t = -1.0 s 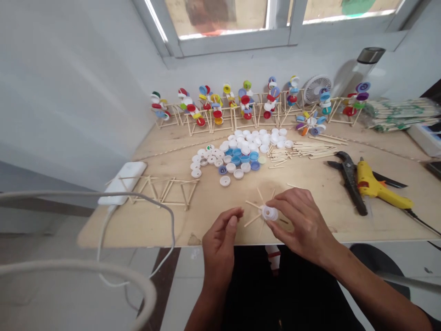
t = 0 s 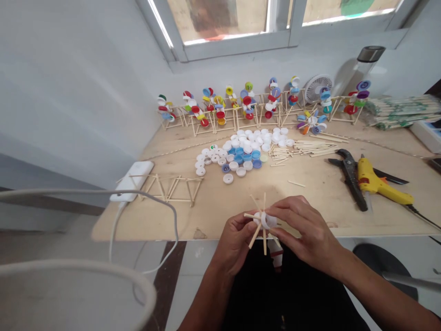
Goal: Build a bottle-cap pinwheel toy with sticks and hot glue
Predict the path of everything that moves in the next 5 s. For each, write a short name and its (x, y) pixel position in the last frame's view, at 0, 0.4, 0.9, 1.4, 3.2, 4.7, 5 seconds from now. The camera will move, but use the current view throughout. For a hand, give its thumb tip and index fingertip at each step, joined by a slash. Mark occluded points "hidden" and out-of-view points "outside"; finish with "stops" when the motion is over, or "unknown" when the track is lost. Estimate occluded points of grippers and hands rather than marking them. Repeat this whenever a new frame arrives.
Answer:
white bottle-cap hub with stick spokes: (266, 221) (263, 221) (277, 206) (267, 208) (242, 199) (244, 201) (252, 208)
left hand: (260, 223)/(264, 213) (259, 220)/(263, 216) (254, 220)/(261, 205) (273, 215)/(268, 206) (238, 203)/(238, 196) (238, 205)/(240, 200) (248, 214)/(246, 201)
right hand: (273, 228)/(263, 215) (271, 227)/(262, 213) (283, 215)/(279, 202) (275, 217)/(267, 205) unknown

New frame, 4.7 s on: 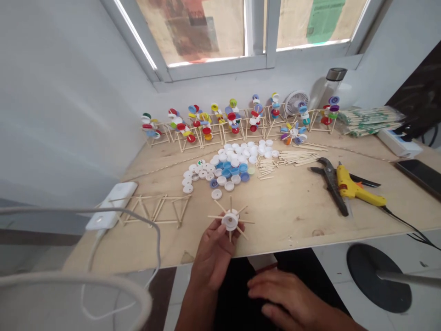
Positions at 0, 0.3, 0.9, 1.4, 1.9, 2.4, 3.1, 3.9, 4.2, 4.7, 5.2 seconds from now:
white bottle-cap hub with stick spokes: (231, 220) (239, 226) (261, 248) (264, 255) (265, 240) (265, 230) (258, 225) (238, 217) (224, 210) (229, 192) (242, 185)
left hand: (225, 225)/(228, 218) (235, 233)/(234, 219) (260, 256)/(257, 237) (263, 264)/(263, 248) (260, 252)/(258, 231) (263, 244)/(262, 228) (259, 237)/(257, 222) (237, 222)/(237, 216) (217, 211)/(222, 207) (218, 195)/(226, 191) (238, 186)/(238, 183)
right hand: (266, 310)/(249, 298) (281, 273)/(269, 270) (267, 254)/(262, 240) (268, 262)/(266, 249) (268, 242)/(267, 236) (270, 230)/(266, 230) (262, 228)/(261, 224) (239, 221)/(241, 216) (252, 202)/(243, 199) (235, 203)/(214, 208) (281, 213)/(267, 215)

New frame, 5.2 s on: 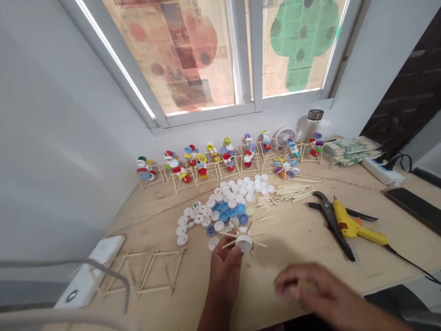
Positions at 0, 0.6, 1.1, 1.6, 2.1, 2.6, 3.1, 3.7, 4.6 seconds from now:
white bottle-cap hub with stick spokes: (243, 242) (247, 246) (248, 245) (248, 246) (245, 243) (244, 251) (244, 255) (247, 262) (262, 269)
long wooden stick: hidden (301, 176) (301, 178) (300, 178) (264, 248) (262, 261) (262, 271) (262, 273) (267, 272)
left hand: (239, 247)/(239, 239) (242, 251)/(244, 241) (244, 251)/(246, 239) (243, 251)/(245, 241) (243, 247)/(240, 243) (244, 255)/(240, 254) (246, 269)/(236, 255) (249, 275)/(241, 261) (233, 285)/(233, 262)
right hand: (288, 282)/(273, 281) (309, 178)/(307, 180) (304, 183)/(306, 180) (310, 179)/(312, 181) (284, 260)/(284, 263) (278, 271)/(273, 272) (270, 277)/(268, 283) (269, 281)/(263, 284) (268, 271)/(273, 290)

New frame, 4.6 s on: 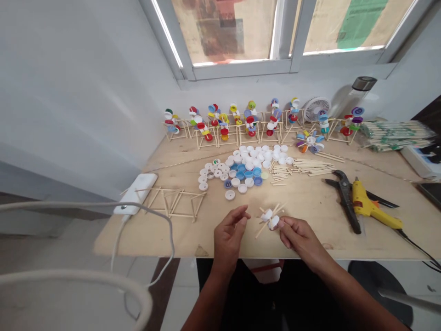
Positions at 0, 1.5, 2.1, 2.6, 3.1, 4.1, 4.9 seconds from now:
white bottle-cap hub with stick spokes: (271, 219) (267, 224) (267, 219) (272, 215) (267, 227) (266, 233) (264, 205)
long wooden stick: (274, 222) (261, 223) (261, 218) (268, 214) (260, 227) (269, 231) (266, 205)
left hand: (245, 224)/(246, 208) (263, 227)/(261, 218) (254, 217)/(254, 216) (230, 223)/(230, 225) (239, 241)/(244, 223) (255, 238)/(263, 242) (251, 210)/(255, 209)
right hand: (277, 220)/(277, 236) (275, 224)/(273, 240) (273, 217)/(272, 232) (279, 215)/(282, 229) (274, 226)/(280, 241) (272, 230)/(268, 238) (272, 206)/(269, 210)

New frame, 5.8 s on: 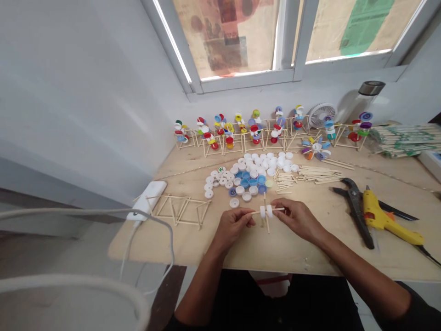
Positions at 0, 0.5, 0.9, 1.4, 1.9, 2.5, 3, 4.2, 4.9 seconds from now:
white bottle-cap hub with stick spokes: (266, 211) (267, 214) (281, 209) (289, 206) (278, 217) (276, 218) (267, 230) (271, 242) (267, 233)
long wooden stick: (267, 211) (268, 213) (281, 208) (289, 203) (276, 215) (274, 217) (262, 229) (307, 195) (307, 195)
left hand: (253, 215)/(256, 214) (253, 216)/(258, 214) (228, 226)/(230, 217) (234, 238)/(238, 228) (233, 218)/(236, 208) (246, 216)/(247, 208) (265, 233)/(263, 224) (265, 236)/(270, 243) (267, 242)/(265, 226)
right hand: (274, 211)/(270, 207) (276, 214)/(274, 214) (287, 213)/(288, 217) (295, 215)/(296, 217) (284, 224)/(282, 227) (283, 225)/(280, 228) (274, 235)/(271, 237) (281, 241)/(271, 224) (269, 238)/(266, 231)

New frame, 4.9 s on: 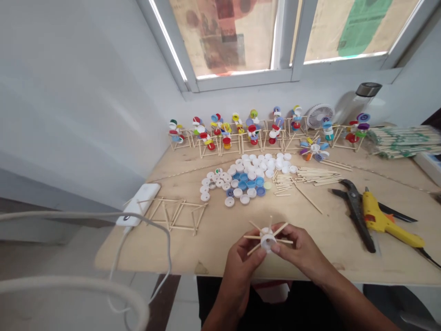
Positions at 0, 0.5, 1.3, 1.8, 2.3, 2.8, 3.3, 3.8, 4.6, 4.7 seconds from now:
white bottle-cap hub with stick spokes: (267, 239) (260, 238) (236, 229) (234, 228) (235, 228) (235, 228) (260, 226) (272, 232) (266, 232) (265, 231)
pale yellow-green bottle cap: (267, 185) (267, 185) (267, 185) (267, 185) (266, 184) (275, 213) (289, 227) stops
left hand: (268, 249)/(265, 232) (256, 244)/(261, 230) (230, 234)/(236, 223) (229, 233)/(234, 223) (228, 234)/(231, 223) (230, 234)/(234, 223) (257, 230)/(256, 221) (270, 239)/(268, 228) (267, 237)/(262, 233) (265, 236)/(260, 232)
right hand: (269, 244)/(266, 237) (290, 221)/(264, 221) (287, 266)/(290, 293) (275, 193)/(269, 189) (267, 188)/(264, 181) (278, 216)/(275, 213) (293, 231)/(287, 217) (279, 239)/(276, 229) (348, 226)/(344, 214) (379, 227)/(376, 215)

